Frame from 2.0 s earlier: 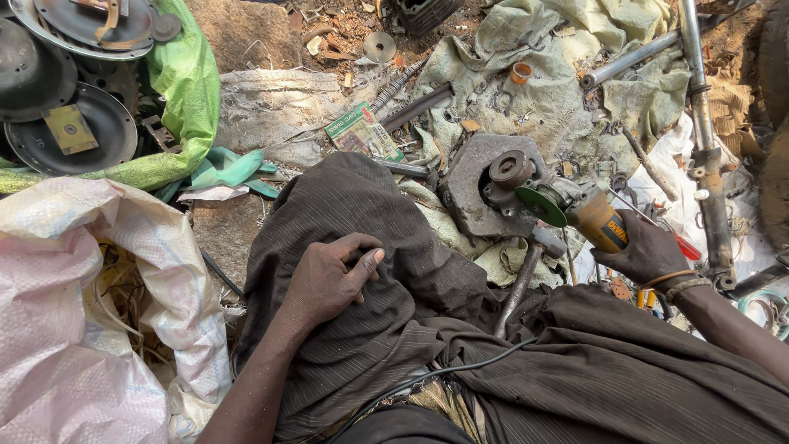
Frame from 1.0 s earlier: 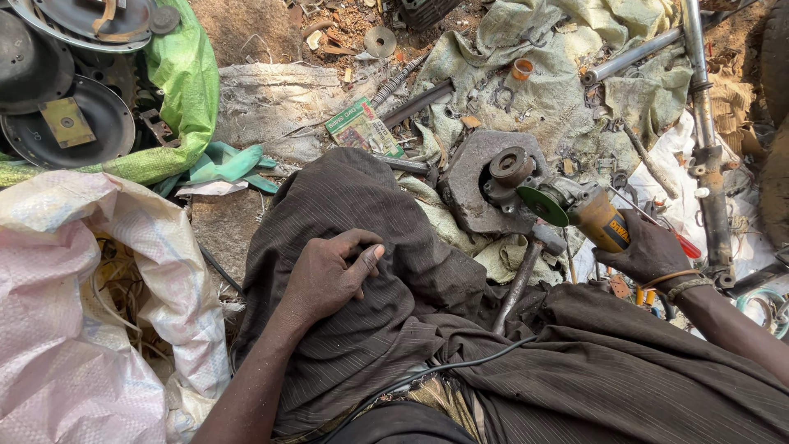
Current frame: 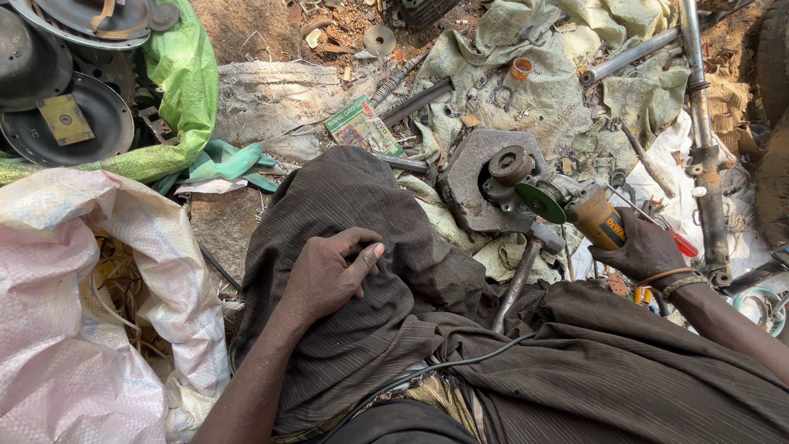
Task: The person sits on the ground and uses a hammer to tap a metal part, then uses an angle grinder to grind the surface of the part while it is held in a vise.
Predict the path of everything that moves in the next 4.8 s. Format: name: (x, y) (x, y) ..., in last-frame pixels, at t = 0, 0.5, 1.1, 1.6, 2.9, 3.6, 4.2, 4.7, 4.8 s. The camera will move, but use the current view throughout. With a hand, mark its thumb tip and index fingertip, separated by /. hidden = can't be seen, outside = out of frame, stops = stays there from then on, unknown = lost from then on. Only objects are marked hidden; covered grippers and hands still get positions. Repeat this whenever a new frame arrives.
yellow DeWalt angle grinder with green disc: (577, 207) (576, 207) (575, 207) (608, 220) (556, 222) (560, 219) (562, 218) (565, 212) (568, 213)
left hand: (379, 250)/(380, 245) (379, 251)/(380, 246) (379, 250)/(380, 247) (368, 245)/(368, 239) (352, 246)/(349, 239) (361, 245)/(358, 238) (362, 245)/(359, 237) (368, 242)/(366, 236) (370, 241)/(368, 236)
right hand: (589, 253)/(612, 226) (587, 253)/(609, 223) (586, 251)/(609, 221) (598, 263)/(628, 238) (570, 261)/(590, 220) (572, 260)/(593, 219) (571, 259)/(591, 218) (575, 254)/(594, 213) (576, 254)/(595, 211)

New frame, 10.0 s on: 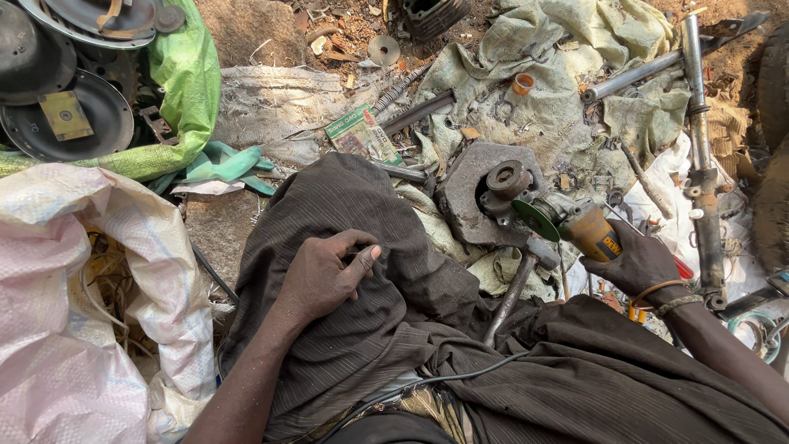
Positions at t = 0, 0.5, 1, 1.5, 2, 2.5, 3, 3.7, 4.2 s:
yellow DeWalt angle grinder with green disc: (574, 222) (576, 224) (577, 227) (576, 219) (574, 221) (574, 217) (593, 221) (654, 252) (589, 255)
left hand: (374, 252)/(376, 248) (376, 253)/(376, 246) (376, 253)/(378, 247) (377, 253)/(378, 246) (376, 252)/(376, 245) (376, 250)/(376, 245) (365, 242)/(365, 236) (322, 243)/(321, 239) (380, 249)/(376, 246)
right hand: (580, 264)/(603, 236) (582, 266)/(604, 235) (584, 267)/(608, 235) (585, 265)/(609, 232) (584, 265)/(607, 230) (579, 259)/(604, 226) (598, 265)/(629, 235) (631, 265)/(626, 256) (579, 263)/(555, 259)

